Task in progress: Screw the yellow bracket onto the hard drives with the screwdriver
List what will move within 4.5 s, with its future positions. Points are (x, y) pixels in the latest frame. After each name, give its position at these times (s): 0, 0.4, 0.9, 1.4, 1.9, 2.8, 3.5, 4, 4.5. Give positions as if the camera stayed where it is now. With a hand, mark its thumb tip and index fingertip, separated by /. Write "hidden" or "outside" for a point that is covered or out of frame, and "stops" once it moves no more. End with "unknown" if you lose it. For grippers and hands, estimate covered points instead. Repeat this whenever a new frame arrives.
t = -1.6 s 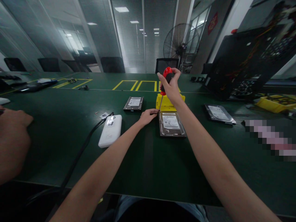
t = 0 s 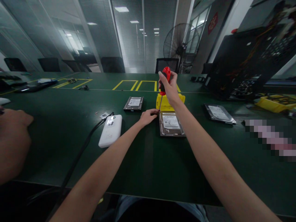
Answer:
red and black screwdriver: (164, 89) (162, 88) (162, 88) (163, 88) (163, 89) (177, 80) (169, 84) stops
left hand: (133, 117)/(137, 112) (133, 116)/(137, 112) (133, 117)/(136, 112) (133, 117)/(136, 111) (132, 116)/(136, 112) (137, 112)/(137, 112) stops
right hand: (140, 75)/(143, 74) (143, 74)/(137, 75) (141, 75)/(139, 76) (144, 74)/(140, 73) (143, 72)/(140, 72) (160, 58)/(158, 61) (146, 67)/(146, 67) (145, 70)/(146, 68) (145, 70)/(146, 68)

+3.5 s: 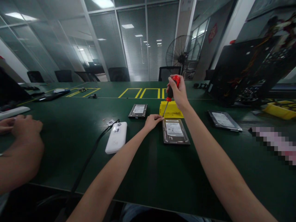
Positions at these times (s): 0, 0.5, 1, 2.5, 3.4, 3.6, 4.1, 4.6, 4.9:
red and black screwdriver: (170, 94) (170, 95) (170, 95) (168, 97) (167, 97) (168, 97) (165, 97) stops
right hand: (149, 80)/(149, 79) (148, 82)/(149, 80) (148, 82)/(149, 80) (146, 83)/(147, 81) (146, 83)/(147, 82) (147, 83)/(146, 81) (141, 87)/(143, 80) (140, 88)/(145, 83) (144, 84)/(143, 78)

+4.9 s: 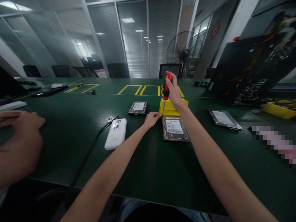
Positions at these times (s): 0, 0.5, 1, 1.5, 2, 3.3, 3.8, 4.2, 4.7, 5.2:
right hand: (145, 80)/(144, 74) (141, 83)/(143, 78) (145, 79)/(142, 76) (141, 82)/(145, 79) (144, 81)/(144, 75) (143, 82)/(147, 81) (139, 84)/(144, 83) (140, 83)/(145, 82) (140, 84)/(145, 82) (144, 82)/(145, 82)

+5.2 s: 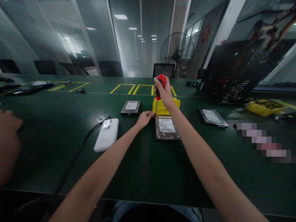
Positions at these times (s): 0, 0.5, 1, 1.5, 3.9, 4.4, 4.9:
right hand: (135, 81)/(136, 81) (132, 82)/(137, 81) (138, 79)/(134, 78) (131, 82)/(135, 81) (138, 80)/(135, 73) (133, 85)/(133, 77) unknown

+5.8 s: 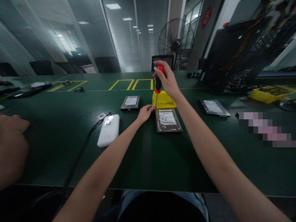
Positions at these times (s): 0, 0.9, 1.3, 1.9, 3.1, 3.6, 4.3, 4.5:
left hand: (132, 108)/(133, 108) (136, 113)/(134, 108) stops

